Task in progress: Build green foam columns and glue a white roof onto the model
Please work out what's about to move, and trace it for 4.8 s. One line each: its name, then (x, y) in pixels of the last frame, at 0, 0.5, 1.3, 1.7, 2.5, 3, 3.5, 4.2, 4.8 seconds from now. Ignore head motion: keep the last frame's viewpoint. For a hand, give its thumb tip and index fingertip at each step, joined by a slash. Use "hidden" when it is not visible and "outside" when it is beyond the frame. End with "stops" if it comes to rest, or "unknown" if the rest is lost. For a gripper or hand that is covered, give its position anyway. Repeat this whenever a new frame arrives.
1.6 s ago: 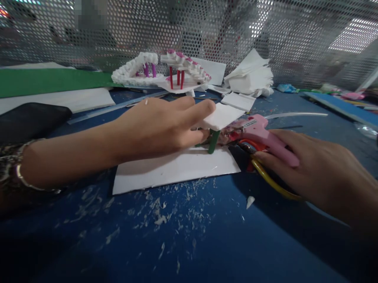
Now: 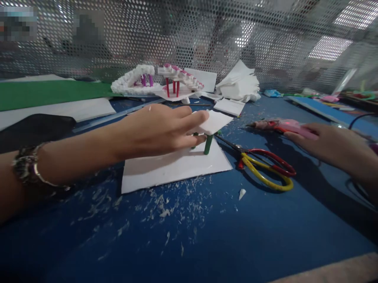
left hand: (191, 135)/(190, 135) (186, 140)/(192, 131) (179, 140)/(197, 124) (180, 140)/(194, 127) (177, 140)/(193, 126) (176, 142)/(194, 126) (176, 144)/(193, 128) (177, 143)/(193, 128) (176, 143)/(194, 131)
right hand: (283, 135)/(291, 136) (280, 137)/(290, 140) (246, 143)/(239, 148) (210, 152)/(192, 122) (210, 142)/(192, 125) (208, 146)/(194, 125) (210, 146)/(195, 127) (210, 145)/(196, 124) (213, 142)/(193, 125)

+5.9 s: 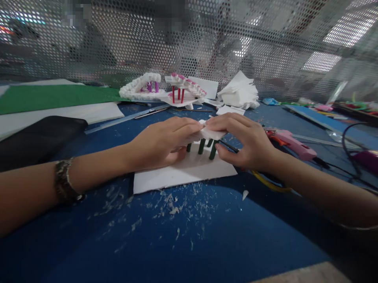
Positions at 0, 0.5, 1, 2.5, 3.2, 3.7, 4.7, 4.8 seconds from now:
left hand: (182, 145)/(202, 134) (183, 147)/(202, 134) (182, 147)/(200, 134) (181, 148)/(201, 134) (183, 149)/(202, 134) (182, 149)/(204, 136) (182, 145)/(200, 107) (181, 139)/(193, 100)
right hand: (217, 144)/(209, 136) (219, 146)/(209, 136) (219, 147)/(209, 136) (219, 149)/(208, 137) (219, 147)/(209, 137) (219, 145)/(208, 137) (231, 136)/(220, 116) (235, 131)/(228, 112)

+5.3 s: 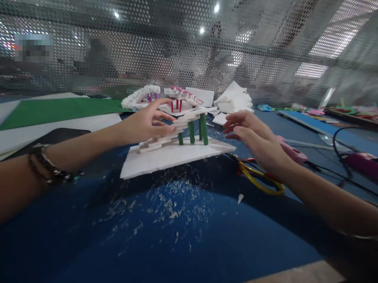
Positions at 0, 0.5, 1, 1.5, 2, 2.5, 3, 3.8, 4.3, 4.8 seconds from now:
foam staircase model with green columns: (178, 143) (180, 147) (181, 151) (181, 161) (185, 135) (192, 134) (201, 118) (196, 121) (175, 96) hidden
left hand: (176, 131)/(172, 102) (177, 132)/(179, 103) (175, 137)/(182, 105) (171, 147)/(187, 102) (171, 119)/(175, 98) (191, 136)/(179, 137) (170, 109)/(170, 122) (155, 103)/(156, 107) (143, 103)/(153, 102) unknown
right hand: (233, 130)/(227, 122) (225, 142)/(216, 136) (220, 138)/(216, 132) (215, 148)/(211, 144) (218, 142)/(214, 137) (217, 145)/(216, 136) (220, 144)/(224, 137) (230, 132)/(228, 126) (227, 129)/(220, 121) (222, 135)/(217, 128)

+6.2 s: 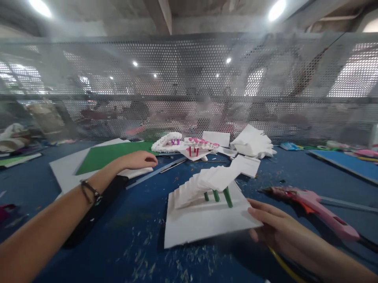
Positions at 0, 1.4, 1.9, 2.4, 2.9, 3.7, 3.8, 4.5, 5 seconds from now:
white staircase model with purple columns: (169, 143) (172, 138) (166, 151) (171, 155) (171, 155) (165, 145) stops
left hand: (157, 163)/(157, 166) (166, 127)/(167, 127) (166, 137)/(169, 138) (167, 143)/(173, 141) (166, 139)/(174, 138) (161, 144)/(156, 135) (165, 146)/(158, 138) (167, 142)/(166, 137) (140, 158)/(140, 156)
right hand: (241, 210)/(231, 204) (239, 207)/(231, 202) (239, 207)/(227, 201) (239, 208)/(230, 201) (238, 209)/(228, 202) (238, 205)/(233, 194) (238, 205)/(231, 196) (239, 208)/(231, 193) (239, 217)/(229, 193)

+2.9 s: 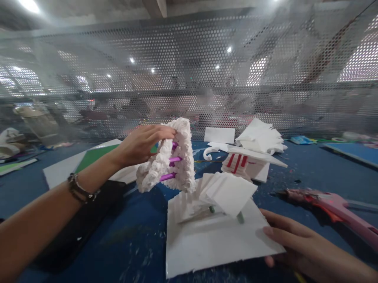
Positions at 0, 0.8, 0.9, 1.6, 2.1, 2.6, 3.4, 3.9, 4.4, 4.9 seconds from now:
foam staircase model with green columns: (213, 219) (211, 213) (210, 212) (210, 207) (211, 208) (206, 211) (178, 190) (172, 188) (171, 187) (184, 179)
white staircase model with purple columns: (170, 160) (165, 145) (168, 145) stops
white tissue sheet: (243, 152) (243, 152) (243, 152) (243, 152) (243, 152) (243, 152) (243, 152) (208, 158) (232, 152) (222, 159)
left hand: (162, 142)/(172, 141) (159, 145)/(154, 135) (164, 146)/(156, 139) (166, 143)/(164, 137) (135, 164)/(136, 161) (130, 192)/(132, 185) (135, 173)/(135, 160) (145, 222)/(150, 195) (148, 220)/(148, 201) (159, 196)/(149, 203)
right hand: (253, 227)/(239, 213) (252, 218)/(243, 201) (251, 218)/(241, 203) (254, 224)/(241, 200) (255, 235)/(239, 202) (253, 239)/(238, 205) (214, 207)/(211, 186) (199, 159)/(201, 153) (195, 155)/(197, 149) (215, 207)/(204, 208)

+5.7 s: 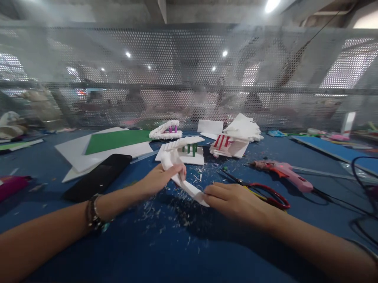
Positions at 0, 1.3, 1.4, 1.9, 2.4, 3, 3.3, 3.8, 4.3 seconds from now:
white tissue sheet: (182, 181) (192, 189) (191, 189) (190, 192) (189, 190) (191, 190) (190, 193) (191, 185) (191, 182)
left hand: (184, 166)/(183, 181) (174, 180)/(169, 187) (171, 180)/(168, 184) (173, 191)/(174, 197) (176, 182)/(177, 177) (176, 207)/(174, 208) (177, 217)/(178, 212) (172, 195)/(173, 205) (174, 198)/(171, 201)
right hand: (209, 205)/(202, 207) (208, 190)/(211, 201) (209, 190)/(211, 197) (209, 198)/(212, 205) (217, 180)/(212, 183) (212, 205)/(208, 209) (210, 212)/(205, 209) (225, 205)/(214, 212) (214, 200)/(210, 205)

